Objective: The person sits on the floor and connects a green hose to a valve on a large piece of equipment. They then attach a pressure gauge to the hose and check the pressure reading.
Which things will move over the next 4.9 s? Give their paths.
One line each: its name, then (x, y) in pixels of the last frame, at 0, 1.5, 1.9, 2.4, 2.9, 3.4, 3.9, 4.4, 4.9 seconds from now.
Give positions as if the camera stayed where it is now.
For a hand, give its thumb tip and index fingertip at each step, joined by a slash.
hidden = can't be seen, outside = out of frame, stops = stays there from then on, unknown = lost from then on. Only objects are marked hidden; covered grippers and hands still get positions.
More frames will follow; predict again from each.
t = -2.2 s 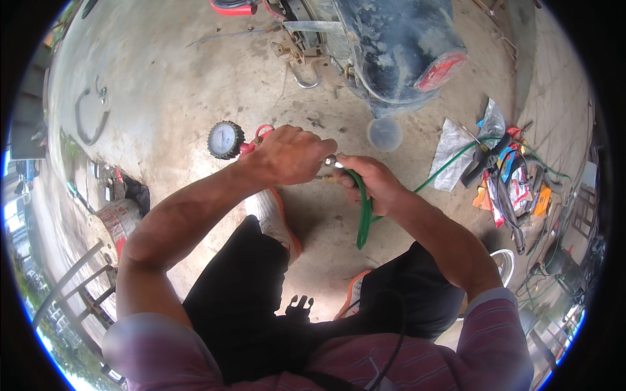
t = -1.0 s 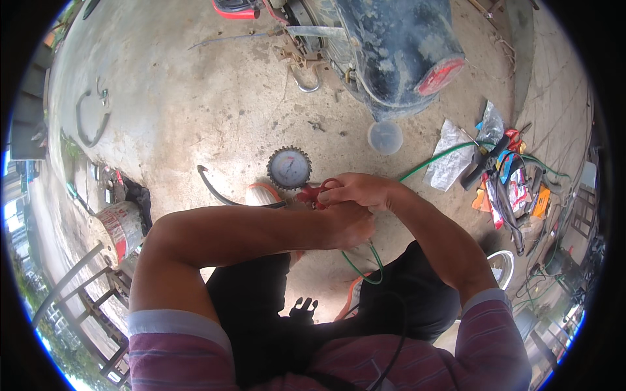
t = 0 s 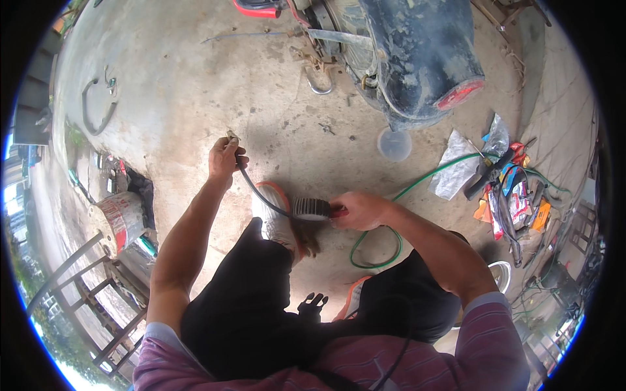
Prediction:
red tire inflator gun with pressure gauge and black hose: (318, 209) (392, 149) (390, 138) (379, 141) (381, 143) (387, 150) (383, 150) (387, 150) (390, 149)
green air hose: (362, 238) (409, 201) (405, 205) (403, 202) (407, 199) (410, 200) (415, 198) stops
left hand: (236, 139)/(239, 144) (337, 81)/(359, 98) (233, 64)/(280, 63) (317, 76)/(332, 96) (322, 82)/(345, 102) (341, 96)/(346, 108) (349, 92)/(354, 102) (352, 90)/(358, 103) (355, 88)/(358, 91)
right hand: (337, 224)/(332, 216) (408, 160)/(414, 139) (400, 152)/(407, 128) (391, 150)/(404, 134) (395, 154)/(407, 143) (401, 161)/(414, 140) (402, 155)/(412, 139) (406, 156)/(415, 146) (407, 155)/(414, 138)

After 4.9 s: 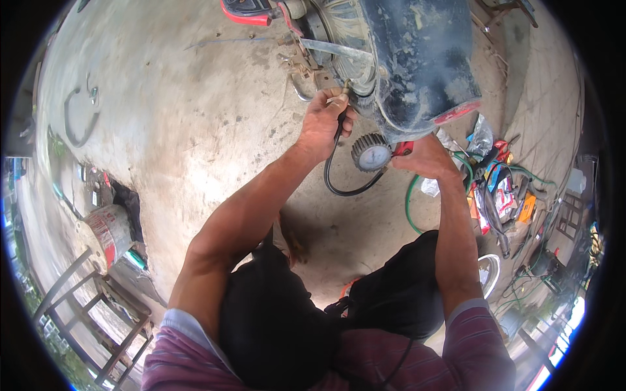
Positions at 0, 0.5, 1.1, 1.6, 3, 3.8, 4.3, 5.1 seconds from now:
red tire inflator gun with pressure gauge and black hose: (379, 155) (374, 162) (398, 217) (377, 232) (356, 225) stops
green air hose: (408, 198) (404, 204) (359, 223) (330, 247) stops
left hand: (344, 96)/(347, 99) (344, 92)/(344, 81) stops
right hand: (396, 161)/(402, 143) (388, 176)/(391, 151) (405, 236)/(376, 222) (379, 250)/(357, 243) (361, 239)/(344, 241) stops

